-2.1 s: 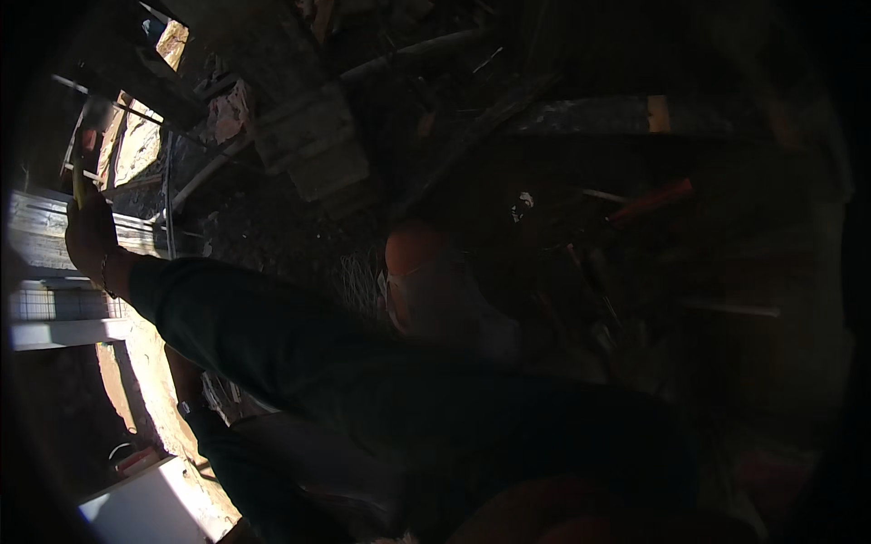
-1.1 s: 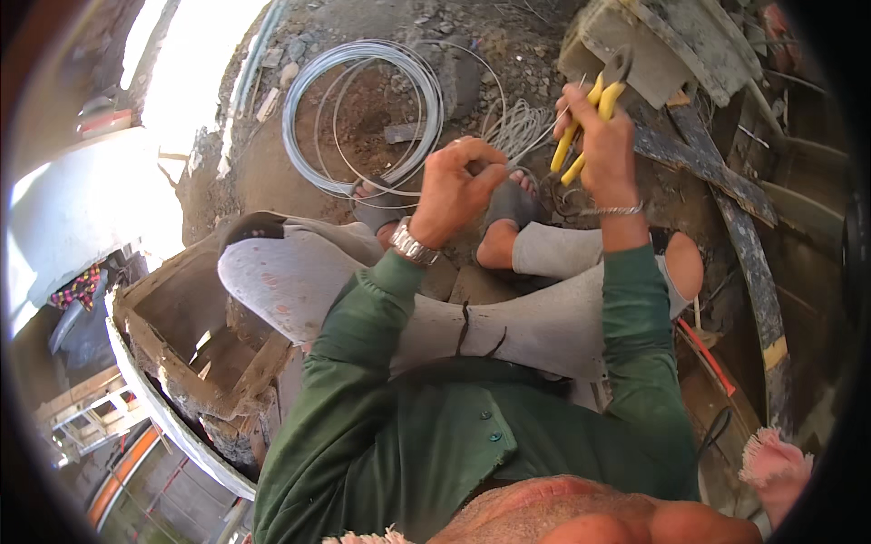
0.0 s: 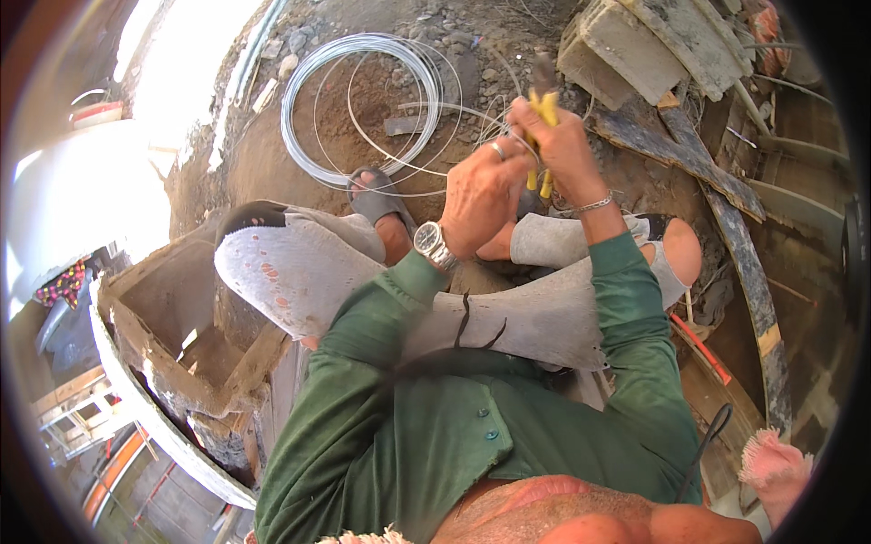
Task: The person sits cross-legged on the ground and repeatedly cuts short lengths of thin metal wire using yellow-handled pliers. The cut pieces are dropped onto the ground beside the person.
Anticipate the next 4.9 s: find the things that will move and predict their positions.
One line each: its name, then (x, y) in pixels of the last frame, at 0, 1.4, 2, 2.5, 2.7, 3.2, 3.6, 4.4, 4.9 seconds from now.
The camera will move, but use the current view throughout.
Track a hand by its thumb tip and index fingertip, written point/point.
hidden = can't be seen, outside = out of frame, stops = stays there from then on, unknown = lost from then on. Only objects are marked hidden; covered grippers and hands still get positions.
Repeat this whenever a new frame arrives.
yellow-handled pliers: (543, 112) (610, 98) (517, 155) (520, 149) (520, 150) (522, 148) (516, 147) (503, 152) (496, 158)
long thin metal wire: (510, 133) (484, 126) (475, 125) (484, 125) (479, 117) (487, 122) (487, 134) (442, 132) (130, 95)
left hand: (519, 175)/(530, 168) (474, 138)/(479, 133) (477, 130)/(480, 123) (482, 127)/(484, 126) (479, 122)/(482, 122) (486, 127)/(489, 126) (489, 140)/(492, 137) (437, 132)/(440, 133) (108, 64)/(115, 50)
right hand: (513, 108)/(511, 127) (601, 85)/(581, 74) (524, 176)/(522, 157) (534, 169)/(529, 142) (533, 170)/(528, 142) (536, 166)/(529, 141) (523, 164)/(521, 144) (503, 164)/(518, 165) (489, 167)/(497, 172)

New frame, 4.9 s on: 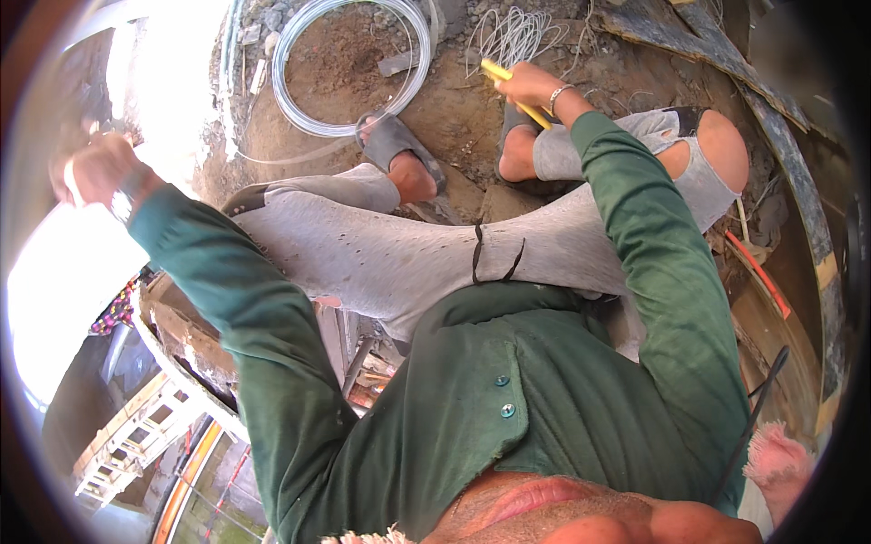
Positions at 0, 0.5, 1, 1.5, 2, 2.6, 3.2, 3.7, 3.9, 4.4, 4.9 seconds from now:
yellow-handled pliers: (501, 75) (542, 21) (508, 30) (542, 4) (550, 34) (548, 42) (532, 46) (523, 52) (522, 54) outside (580, 21)
long thin metal wire: (102, 136) (272, 140) (474, 57) (499, 80) (504, 85) (510, 78) (495, 71) (505, 89) (502, 82) (528, 83) (467, 68)
right hand: (495, 85)/(507, 90) outside (480, 41)/(480, 31) outside/(514, 3) (520, 41)/(522, 37) (519, 50)/(519, 42) (501, 51)/(503, 56) (502, 70)/(510, 72) (503, 69)/(512, 73) outside (557, 42)/(533, 43)

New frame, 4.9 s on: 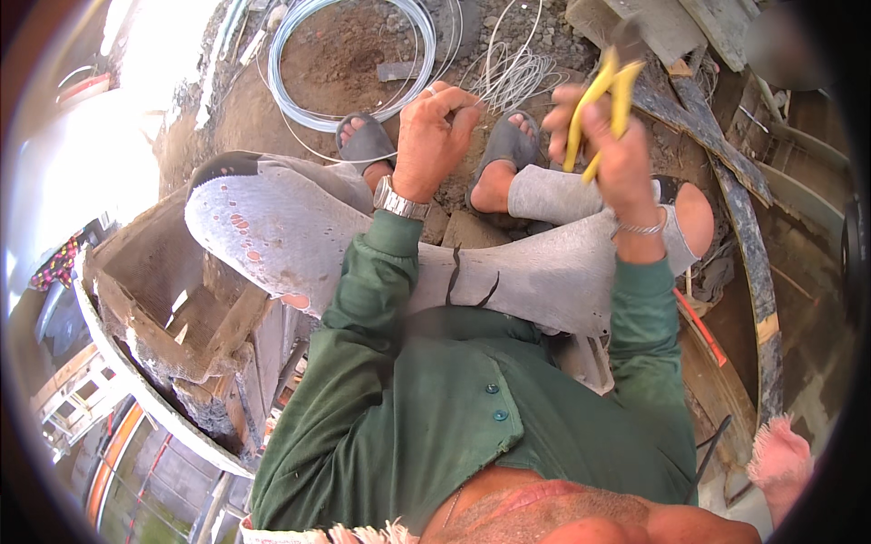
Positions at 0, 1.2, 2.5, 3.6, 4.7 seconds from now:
yellow-handled pliers: (610, 88) (513, 118) (524, 78) (529, 80) (530, 83)
long thin metal wire: (485, 97) (487, 104) (480, 97) (526, 141) (500, 110)
left hand: (475, 108)/(477, 103) (482, 111)/(482, 110) (476, 101)/(471, 96) (532, 173)/(531, 169) (504, 109)/(485, 86)
right hand: (584, 101)/(558, 94) (522, 140)/(520, 113) (484, 90)/(486, 94) (504, 103)/(501, 108) (506, 105)/(504, 108)

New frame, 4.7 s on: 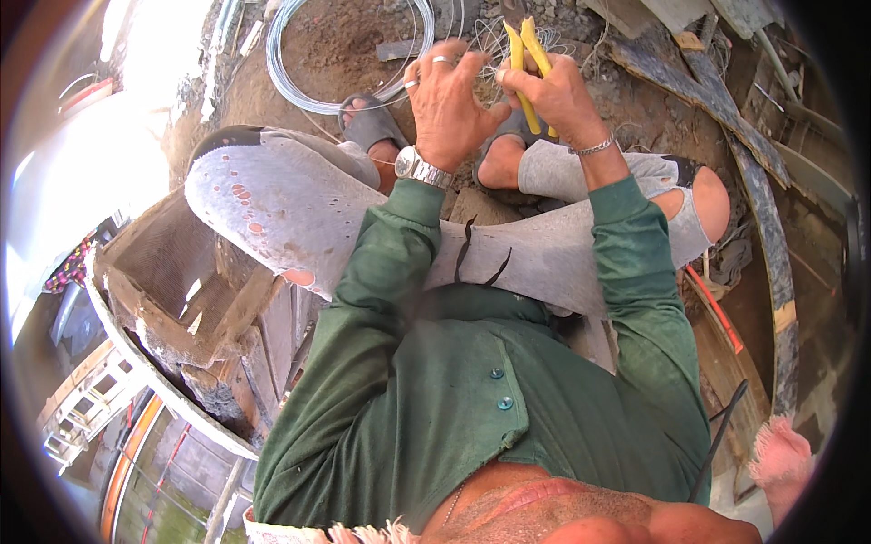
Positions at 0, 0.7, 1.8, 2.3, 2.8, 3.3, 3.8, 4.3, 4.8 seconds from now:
yellow-handled pliers: (527, 52) (602, 23) (512, 89) (518, 70) (507, 60) (569, 36) (555, 47) (540, 37) (521, 58)
long thin metal wire: (497, 82) (507, 89) (482, 79) (448, 69) (454, 65) (494, 86) (494, 83) (530, 91) (488, 76)
left hand: (501, 81)/(478, 57) (489, 103)/(490, 100) (478, 85)/(481, 80) (442, 74)/(444, 70) (446, 73)/(446, 66) (473, 106)/(471, 101) (470, 97)/(472, 96) (519, 130)/(521, 125) (476, 83)/(479, 75)
right hand: (502, 76)/(502, 79) (592, 1)/(586, 11) (509, 103)/(515, 95) (517, 84)/(535, 89) (477, 64)/(474, 69) (538, 27)/(535, 29) (520, 44)/(520, 41) (518, 41)/(504, 42) (494, 67)/(497, 76)

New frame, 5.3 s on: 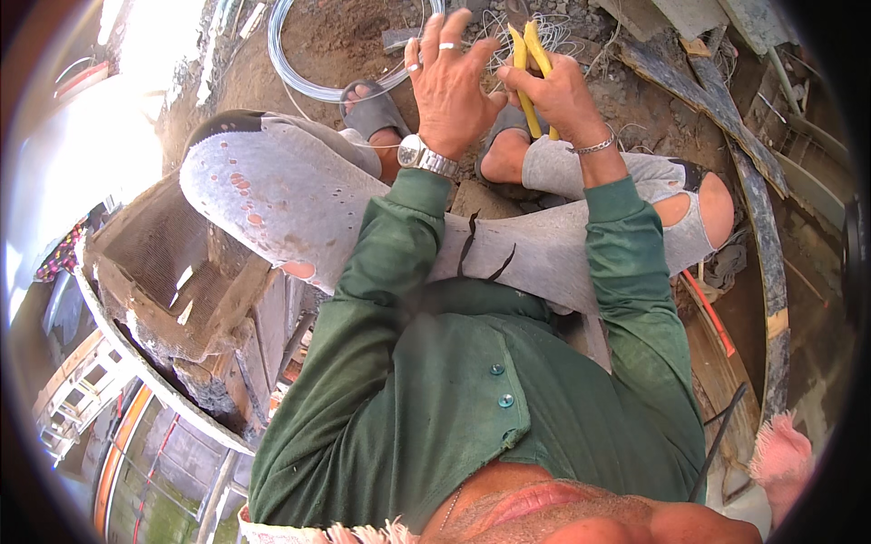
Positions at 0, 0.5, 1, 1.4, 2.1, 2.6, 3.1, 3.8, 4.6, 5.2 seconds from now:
yellow-handled pliers: (527, 54) (602, 28) (547, 82) (516, 94) (519, 87) (507, 82) (491, 60) (482, 76) (489, 66) (503, 68)
long thin metal wire: (497, 82) (500, 85) (469, 53) (475, 55) (493, 73) (487, 72) (466, 50) (461, 69) (463, 58) (445, 55)
left hand: (502, 77)/(491, 46) (491, 90)/(490, 72) (460, 66)/(464, 59) (468, 64)/(468, 62) (486, 75)/(488, 77) (475, 68)/(477, 70) (457, 57)/(462, 54) (450, 70)/(458, 67) (459, 62)/(466, 57) (436, 63)/(449, 55)
right hand: (501, 71)/(510, 79) (576, 19)/(568, 25) (535, 97)/(535, 95) (517, 114)/(521, 97) (522, 102)/(526, 88) (494, 90)/(513, 95) (477, 84)/(489, 89) (478, 88)/(496, 90) (481, 81)/(494, 87) (500, 83)/(516, 85)

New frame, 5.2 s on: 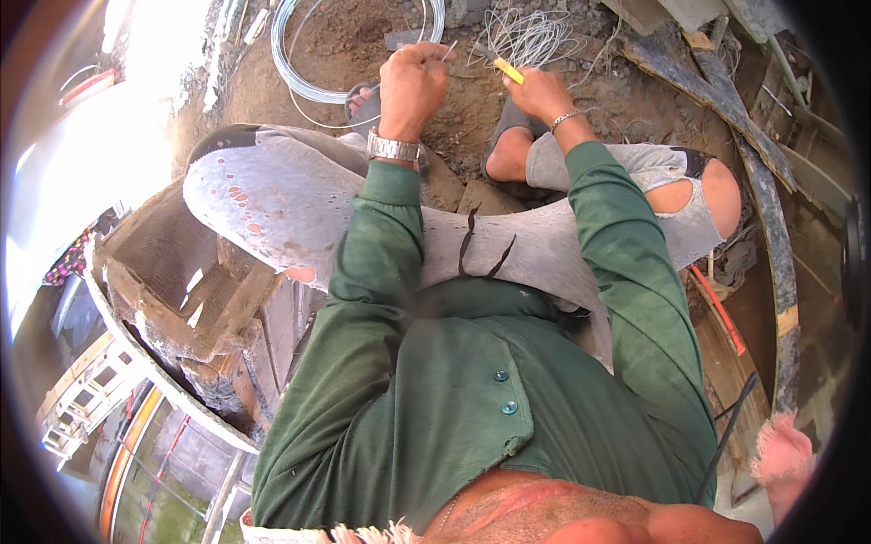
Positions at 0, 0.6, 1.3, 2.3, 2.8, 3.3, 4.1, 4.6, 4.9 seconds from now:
yellow-handled pliers: (505, 67) (530, 58) (561, 60) (537, 60) (526, 64) (640, 34) (514, 85) (514, 83) (519, 78)
long thin metal wire: (445, 56) (484, 56) (498, 73) (495, 70) (488, 85) (513, 90) (462, 40) (473, 42) (489, 62)
left hand: (436, 63)/(449, 55) (483, 60)/(483, 40) (474, 88)/(478, 84) (486, 83)/(484, 80) (487, 83)/(490, 58) (475, 105)/(481, 82) (448, 50)/(453, 40) (459, 50)/(466, 42) (475, 62)/(481, 59)
right hand: (503, 82)/(519, 83) (496, 54)/(492, 55) (529, 49)/(522, 49) (506, 58)/(503, 69) (493, 81)/(501, 86) (615, 19)/(605, 14) (515, 112)/(511, 100) (515, 109)/(513, 75) (520, 102)/(520, 68)

